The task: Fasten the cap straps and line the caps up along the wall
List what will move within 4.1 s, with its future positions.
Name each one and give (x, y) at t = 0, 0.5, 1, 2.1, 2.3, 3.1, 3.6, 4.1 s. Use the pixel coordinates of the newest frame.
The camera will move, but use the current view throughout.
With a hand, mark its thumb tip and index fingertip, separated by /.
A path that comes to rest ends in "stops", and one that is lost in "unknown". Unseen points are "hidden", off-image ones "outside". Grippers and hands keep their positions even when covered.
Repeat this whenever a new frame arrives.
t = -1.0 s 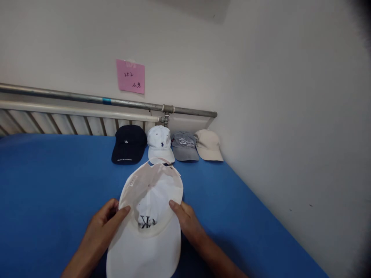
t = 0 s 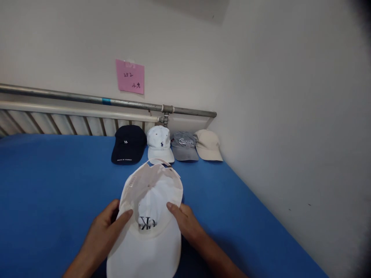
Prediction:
white cap with black CK logo: (148, 219) (148, 219) (148, 218) (149, 218) (149, 218) (150, 218) (152, 215) (164, 199)
left hand: (132, 206)/(130, 208) (132, 207)/(126, 214) (131, 205)/(129, 207) (138, 212)/(136, 206) (137, 212)/(137, 205) (137, 212)/(137, 206) (134, 208)/(131, 201) (143, 227)/(145, 203)
right hand: (168, 201)/(162, 209) (168, 202)/(161, 206) (167, 203)/(160, 208) (166, 203)/(161, 207) (168, 201)/(161, 206) (170, 198)/(162, 206) (173, 197)/(165, 204) (183, 190)/(175, 190)

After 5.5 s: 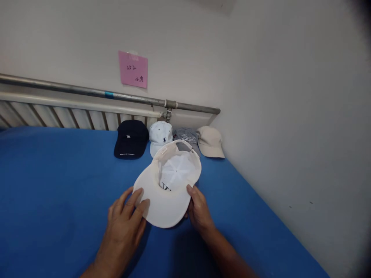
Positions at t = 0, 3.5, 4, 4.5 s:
white cap with black CK logo: (168, 184) (95, 135) stops
left hand: (141, 210)/(149, 201) (89, 151)/(91, 153) (93, 155)/(93, 162) (135, 183)/(129, 186)

